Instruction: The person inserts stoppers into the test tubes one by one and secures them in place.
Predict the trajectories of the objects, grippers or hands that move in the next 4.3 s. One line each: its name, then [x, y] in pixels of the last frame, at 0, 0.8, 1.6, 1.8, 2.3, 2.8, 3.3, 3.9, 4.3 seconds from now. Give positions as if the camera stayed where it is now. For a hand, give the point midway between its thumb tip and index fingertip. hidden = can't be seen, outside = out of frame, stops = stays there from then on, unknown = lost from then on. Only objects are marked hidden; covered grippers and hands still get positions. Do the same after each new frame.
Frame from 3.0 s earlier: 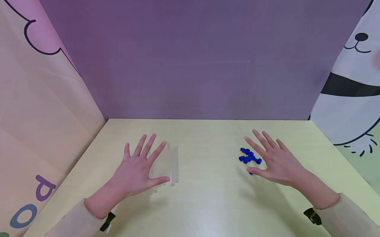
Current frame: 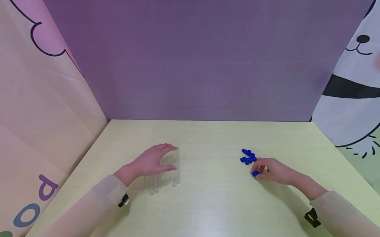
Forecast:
clear test tube: [178, 165] [178, 165] [183, 164] [185, 163] [189, 162] [194, 159] [192, 154] stops
blue stopper: [255, 174] [260, 171] [264, 172] [265, 172] [266, 172] [265, 170] [260, 163] [259, 155] [254, 151]
left hand: [172, 157] [173, 161] [181, 162] [183, 162] [185, 162] [189, 160] stops
right hand: [246, 174] [252, 172] [257, 171] [257, 172] [258, 172] [257, 170] [251, 163] [250, 156] [247, 152]

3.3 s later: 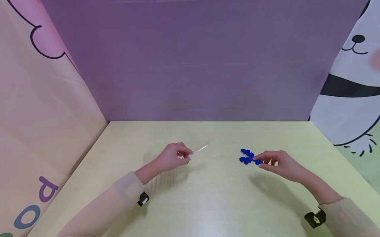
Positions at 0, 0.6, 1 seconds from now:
blue stopper: [258, 162] [257, 154] [252, 150]
right hand: [250, 162] [248, 155] [245, 151]

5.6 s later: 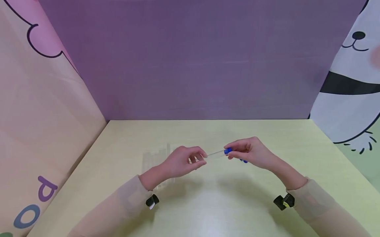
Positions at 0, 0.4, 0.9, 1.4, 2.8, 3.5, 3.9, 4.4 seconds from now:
clear test tube: [205, 157] [204, 155] [201, 153] [199, 152] [196, 159] [196, 163] stops
blue stopper: [228, 151] [226, 150] [222, 145] [215, 139] [207, 143] [205, 147] [202, 145] [198, 143]
left hand: [200, 161] [198, 158] [195, 157] stops
right hand: [221, 152] [226, 151] [234, 154] [240, 156] [251, 162] [253, 163] stops

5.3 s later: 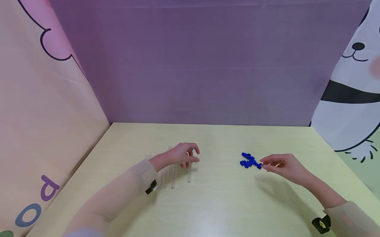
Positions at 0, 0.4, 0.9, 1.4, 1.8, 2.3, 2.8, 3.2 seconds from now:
left hand: [193, 157] [186, 157] [179, 157] [173, 160] [168, 161] [166, 161] [166, 160] [170, 157]

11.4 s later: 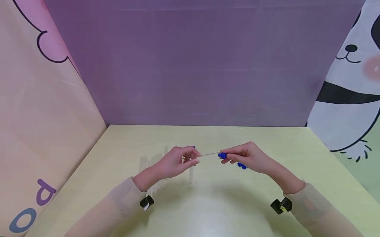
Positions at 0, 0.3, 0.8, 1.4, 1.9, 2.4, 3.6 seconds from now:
clear test tube: [198, 157] [200, 159] [200, 158] [199, 163] [196, 162] [190, 158] [179, 159]
blue stopper: [223, 155] [223, 158] [224, 158] [222, 162] [219, 160] [211, 154] [194, 144]
left hand: [194, 160] [195, 162] [196, 162] [194, 166] [193, 164] [188, 160] [179, 157]
right hand: [217, 155] [217, 157] [218, 156] [216, 161] [220, 158] [229, 160] [245, 166]

